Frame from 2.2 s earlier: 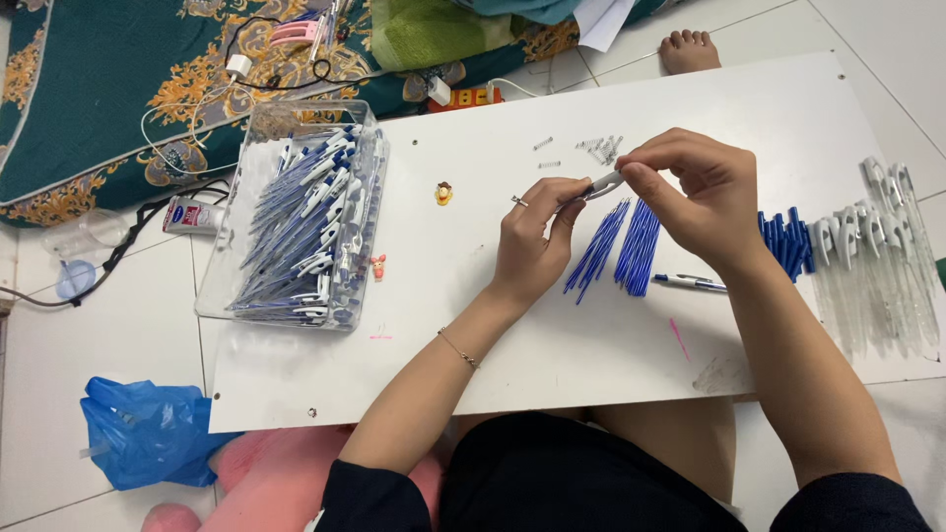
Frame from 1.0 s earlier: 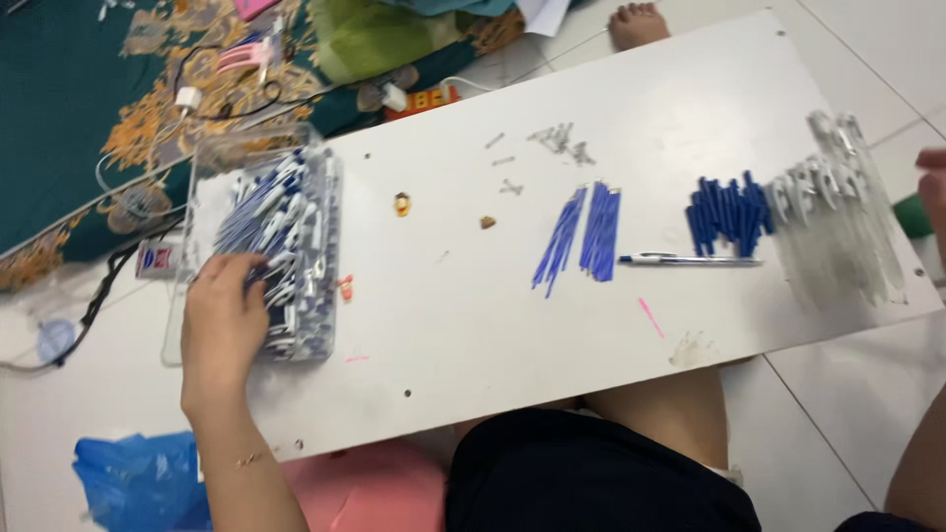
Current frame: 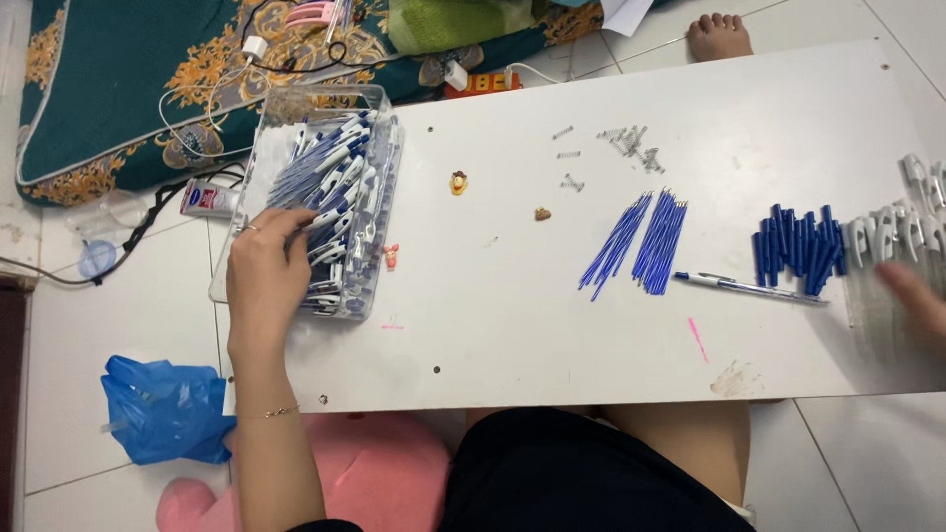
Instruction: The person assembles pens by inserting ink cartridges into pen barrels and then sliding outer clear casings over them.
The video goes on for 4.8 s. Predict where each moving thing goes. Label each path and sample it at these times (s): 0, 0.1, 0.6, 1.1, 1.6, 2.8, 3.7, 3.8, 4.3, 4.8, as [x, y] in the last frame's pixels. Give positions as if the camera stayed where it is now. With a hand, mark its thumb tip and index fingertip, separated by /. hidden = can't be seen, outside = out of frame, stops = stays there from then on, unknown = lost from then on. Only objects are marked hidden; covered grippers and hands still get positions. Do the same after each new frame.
bunch of clear pen barrels: [902, 251] [902, 251] [913, 226] [881, 150] [809, 118] [858, 134] stops
clear pen barrel with white clip: hidden hidden hidden hidden hidden hidden [578, 154] [565, 156] [566, 178] [567, 167]
blue ink cartridge: hidden hidden hidden hidden hidden hidden hidden hidden [611, 242] [672, 128]
left hand: [295, 236]/[314, 213] [296, 235]/[315, 212] [305, 230]/[310, 206] [307, 231]/[310, 209] [305, 228]/[303, 205] [502, 204]/[505, 193] [566, 174]/[564, 161] [555, 175]/[555, 155] [561, 186]/[565, 183] [577, 174]/[573, 181]
right hand: [869, 274]/[871, 269] [855, 285]/[897, 270] [869, 273]/outside [847, 195]/[920, 136] [787, 165]/[828, 93] [876, 126]/[881, 115] [626, 202]/[620, 198] [646, 211]/[633, 201] [644, 202]/[642, 202] [645, 144]/[646, 135]

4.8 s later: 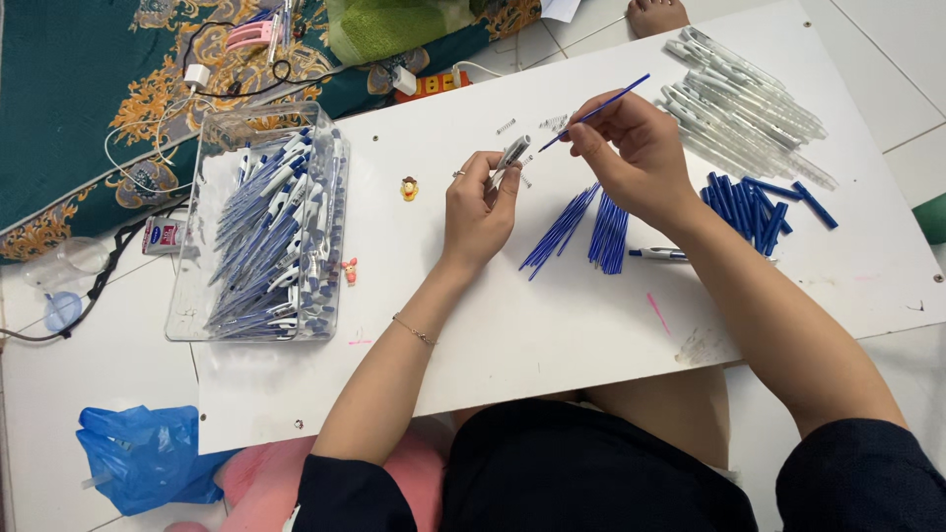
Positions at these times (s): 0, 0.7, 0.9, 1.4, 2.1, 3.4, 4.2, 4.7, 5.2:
clear pen barrel with white clip: [506, 163] [513, 172] [518, 171] [522, 165] [536, 167] [533, 189] [529, 181] stops
blue ink cartridge: [594, 112] [620, 88] [602, 102] hidden hidden hidden hidden hidden hidden
dark blue pen plunger tube: hidden hidden hidden hidden hidden [596, 154] [581, 168] [584, 159] [571, 166]
left hand: [515, 168]/[513, 175] [530, 179]/[526, 171] [536, 184]/[532, 176] [521, 181]/[536, 175] [534, 185]/[543, 179] [534, 188]/[534, 178] [513, 174]/[525, 175] [521, 177]/[522, 172] [524, 178]/[524, 172]
right hand: [570, 131]/[570, 122] [597, 104]/[596, 109] [581, 117]/[582, 118] [679, 183]/[694, 188] [795, 198]/[792, 184] [601, 155]/[607, 148] [592, 162]/[591, 178] [596, 153]/[590, 149] [578, 159]/[570, 163]

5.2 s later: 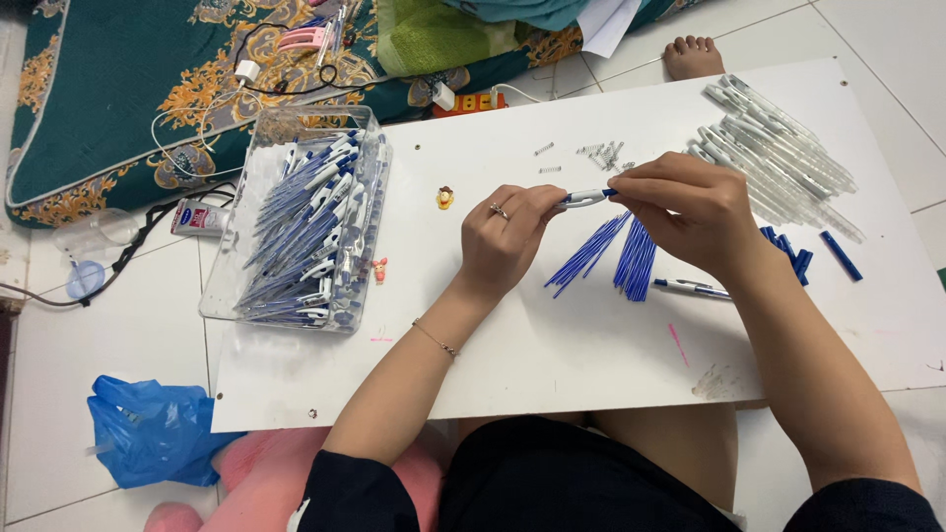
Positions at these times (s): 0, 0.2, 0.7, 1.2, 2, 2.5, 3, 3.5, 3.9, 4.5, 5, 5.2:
clear pen barrel with white clip: hidden hidden hidden hidden [668, 166] [662, 166] [640, 190] [621, 207] [636, 188] [624, 200] [650, 183] [639, 191]
blue ink cartridge: hidden hidden hidden hidden [560, 196] [557, 203] [563, 203] [564, 211] stops
left hand: [561, 199]/[564, 193] [562, 199]/[564, 190] [317, 206]/[327, 181] [537, 212]/[527, 204] [525, 223]/[542, 203] [535, 211]/[548, 204] [536, 214]/[551, 208] [547, 215]/[560, 211] stops
right hand: [616, 185]/[609, 189] [615, 187]/[604, 190] [694, 141]/[679, 140] [709, 177]/[711, 168] [656, 175]/[654, 160] [655, 170]/[650, 162] [635, 187]/[615, 183] [612, 201]/[589, 192] [634, 195]/[604, 179] [615, 212]/[587, 198] [647, 187]/[614, 173] [635, 196]/[610, 183]

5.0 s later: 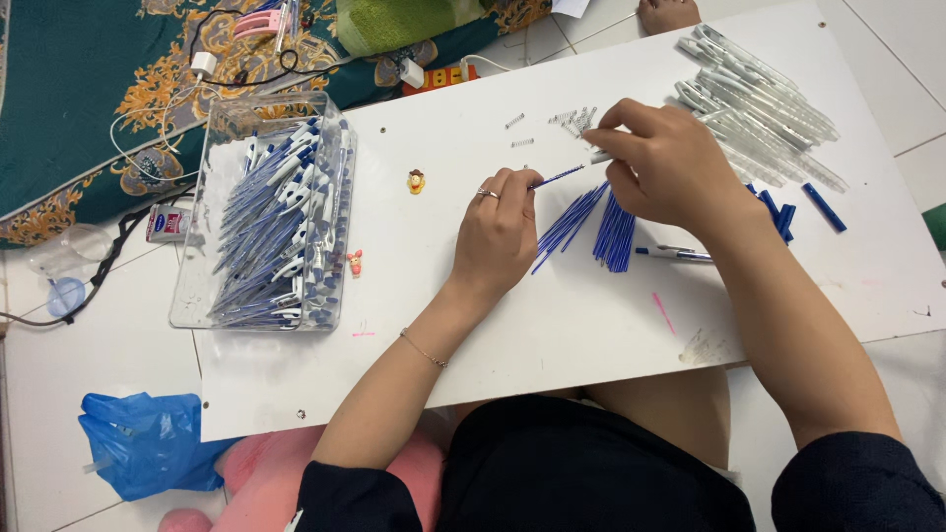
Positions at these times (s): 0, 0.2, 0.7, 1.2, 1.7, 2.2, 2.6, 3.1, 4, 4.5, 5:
clear pen barrel with white clip: [624, 149] [614, 158] [609, 157] [579, 159] [567, 193] [570, 200] [533, 185] [524, 181] [517, 173] [402, 187] [303, 198]
dark blue pen plunger tube: hidden hidden hidden hidden hidden hidden [636, 161] [614, 161] [580, 163] hidden hidden
left hand: [523, 192]/[536, 182] [523, 191]/[540, 184] [520, 193]/[538, 186] [556, 227]/[491, 157] [559, 206]/[561, 196] [550, 205]/[558, 196] [510, 179]/[519, 187] [507, 175]/[516, 183] [500, 173]/[508, 169] [261, 189]/[261, 170] [411, 150]/[411, 129]
right hand: [621, 154]/[587, 141] [610, 164]/[583, 152] [602, 164]/[575, 151] [568, 170]/[552, 134] [702, 199]/[715, 203] [681, 207]/[692, 208] [656, 154]/[665, 143] [626, 158]/[626, 153] [583, 158]/[571, 151] [572, 202]/[539, 185] [604, 139]/[629, 60]

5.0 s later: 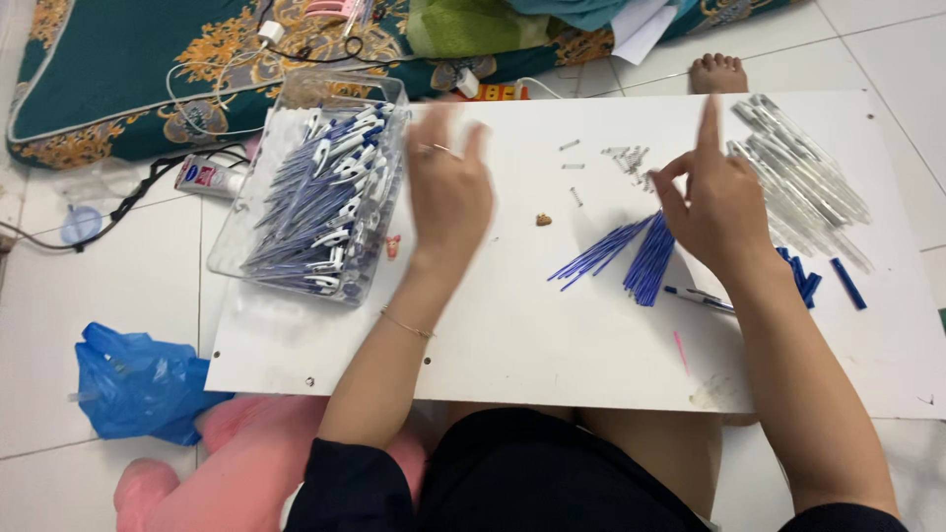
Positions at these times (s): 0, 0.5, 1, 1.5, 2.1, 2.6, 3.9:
clear pen barrel with white clip: [371, 167] [286, 160] stops
blue ink cartridge: hidden hidden hidden [604, 257] [624, 161] [594, 179] [544, 162]
small metal spring: [576, 197] [574, 195] [572, 194] [570, 193] [597, 207] [599, 206] hidden
left hand: [473, 148]/[477, 128] [566, 206]/[573, 205] [563, 201]/[577, 196] [569, 199]/[575, 184] [600, 221]/[592, 190] [599, 215]/[591, 187] [576, 182]/[578, 177]
right hand: [656, 176]/[699, 107] [744, 182]/[740, 187] [664, 221]/[651, 210] [642, 215]/[637, 213] [605, 207]/[603, 200] [623, 203]/[622, 167] [615, 200]/[622, 201]

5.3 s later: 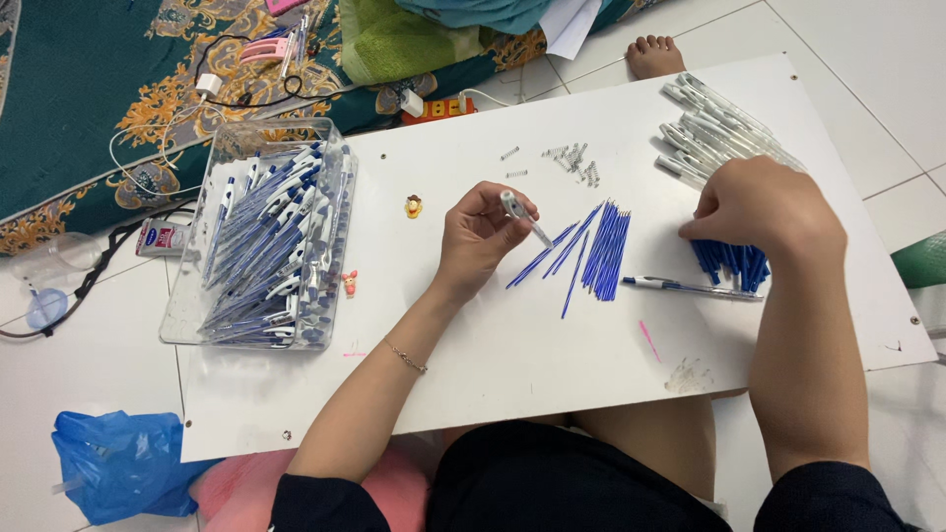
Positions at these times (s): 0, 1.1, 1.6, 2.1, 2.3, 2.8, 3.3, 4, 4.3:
clear pen barrel with white clip: [525, 217] [522, 223] [525, 222] [454, 184] [305, 173] hidden hidden hidden hidden
dark blue pen plunger tube: hidden [595, 210] [570, 210] [519, 172] [353, 162] hidden hidden hidden hidden
left hand: [529, 221]/[519, 208] [544, 225]/[546, 201] [543, 223]/[544, 198] [473, 179]/[485, 165] [315, 193]/[321, 165] [325, 185]/[323, 154] [538, 264]/[529, 260] [532, 261]/[529, 260] [527, 252]/[525, 254]
right hand: [690, 232]/[704, 231] [614, 198]/[607, 198] [571, 212]/[563, 201] [575, 200]/[563, 171] [606, 169]/[595, 170] [600, 184]/[597, 168] [598, 182]/[603, 180] [600, 170]/[598, 160] [590, 175]/[587, 167]

